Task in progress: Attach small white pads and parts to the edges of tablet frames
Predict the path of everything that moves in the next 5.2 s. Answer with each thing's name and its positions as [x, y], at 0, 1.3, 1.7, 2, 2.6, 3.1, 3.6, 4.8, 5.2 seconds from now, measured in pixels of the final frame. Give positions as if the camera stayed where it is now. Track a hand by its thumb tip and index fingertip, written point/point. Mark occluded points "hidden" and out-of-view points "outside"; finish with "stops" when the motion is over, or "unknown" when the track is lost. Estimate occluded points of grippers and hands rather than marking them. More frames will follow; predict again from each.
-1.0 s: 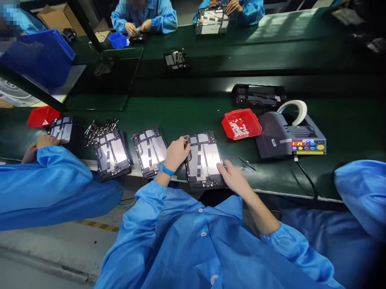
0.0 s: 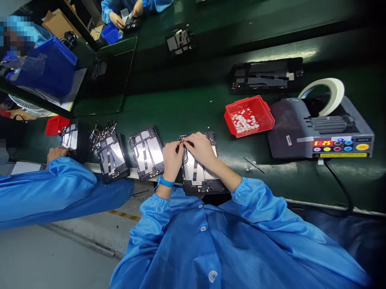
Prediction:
right hand: [184, 142]/[183, 145] [184, 141]/[183, 145] [200, 134]/[198, 136] [244, 117]/[244, 114] [183, 141]/[179, 141] [184, 139]/[182, 142] [183, 140]/[184, 144] [185, 142]/[189, 145] [188, 140]/[191, 143]

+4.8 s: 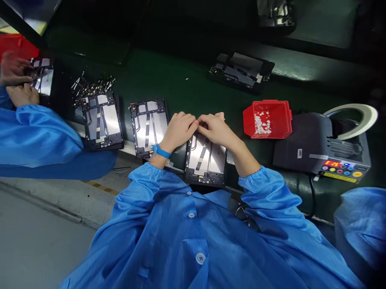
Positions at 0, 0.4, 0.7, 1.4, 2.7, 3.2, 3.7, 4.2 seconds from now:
black tablet frame with silver panel: [207, 156] [207, 154] [206, 155] [206, 155] [206, 154] [206, 148] [210, 150] [207, 154]
left hand: [196, 121]/[193, 130] [183, 124]/[188, 126] [184, 129]/[193, 128] [184, 129]/[194, 128] [183, 132]/[197, 126] [188, 127]/[198, 122] [189, 131]/[197, 125] [188, 137]/[198, 129]
right hand: [196, 125]/[199, 129] [199, 124]/[199, 128] [201, 125]/[201, 130] [200, 125]/[201, 130] [200, 121]/[201, 128] [280, 160]/[265, 166] [355, 185]/[344, 192] [198, 122]/[200, 125]

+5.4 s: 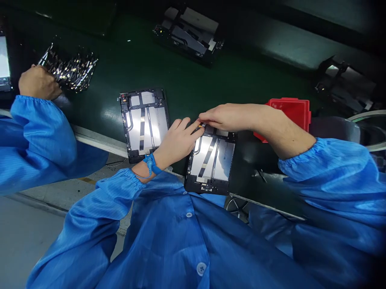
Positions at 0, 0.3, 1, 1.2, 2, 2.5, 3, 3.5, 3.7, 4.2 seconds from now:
left hand: [191, 138]/[202, 130] [190, 139]/[203, 130] [193, 138]/[204, 125] [193, 138]/[205, 124] [193, 140]/[202, 125] [198, 119]/[199, 119] [196, 120]/[199, 119] [191, 116]/[197, 114] [185, 171]/[183, 178] [202, 196]/[197, 191]
right hand: [205, 128]/[205, 129] [205, 126]/[206, 128] [204, 126]/[205, 127] [202, 124]/[205, 124] [201, 121]/[205, 121] [203, 121]/[204, 120] [203, 119]/[205, 120] [201, 118]/[205, 120] [199, 120]/[204, 122] [204, 122]/[206, 125]

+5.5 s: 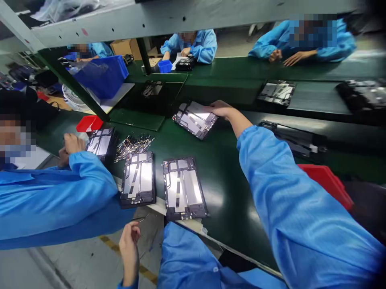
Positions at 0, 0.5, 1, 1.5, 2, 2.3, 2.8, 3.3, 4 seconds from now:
black tablet frame with silver panel: [196, 119] [283, 256] [296, 251] [293, 242] [292, 239] [295, 240] stops
left hand: [130, 220]/[137, 223] [219, 186]/[223, 185] [240, 185]/[236, 186] [238, 185]/[237, 189] [239, 187]/[240, 190] stops
right hand: [201, 109]/[208, 113] [282, 239]/[275, 237] [284, 227]/[294, 247] [247, 189]/[242, 190] [243, 187]/[238, 189] [246, 188]/[239, 190] stops

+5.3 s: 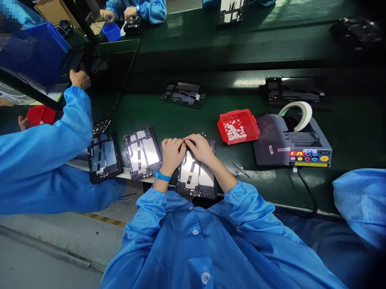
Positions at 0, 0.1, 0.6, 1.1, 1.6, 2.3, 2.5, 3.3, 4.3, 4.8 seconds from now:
left hand: [183, 143]/[184, 148] [183, 143]/[184, 148] [182, 144]/[185, 148] [181, 144]/[183, 149] [185, 144]/[186, 148] [177, 145]/[180, 146] [179, 146]/[183, 146] [181, 152]/[188, 148] [180, 149]/[191, 143] [193, 150]/[196, 139]
right hand: [185, 141]/[182, 144] [184, 142]/[182, 143] [186, 141]/[185, 144] [230, 119]/[228, 116] [193, 135]/[195, 144] [189, 143]/[191, 146] [190, 143]/[192, 146] [192, 140]/[194, 146] [214, 155]/[214, 157] [312, 163]/[292, 167]

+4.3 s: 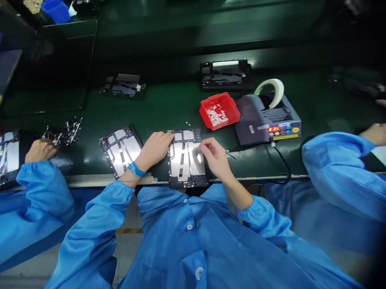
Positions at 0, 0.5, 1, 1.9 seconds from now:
small strip of tape: hidden [250, 147] [193, 141] [175, 136]
left hand: [163, 146]/[173, 138] [177, 144]/[177, 133] [173, 151]/[174, 141] [177, 151]/[177, 140]
right hand: [198, 145]/[198, 148] [281, 136]/[265, 143] [195, 143]/[199, 146] [174, 135]/[176, 138]

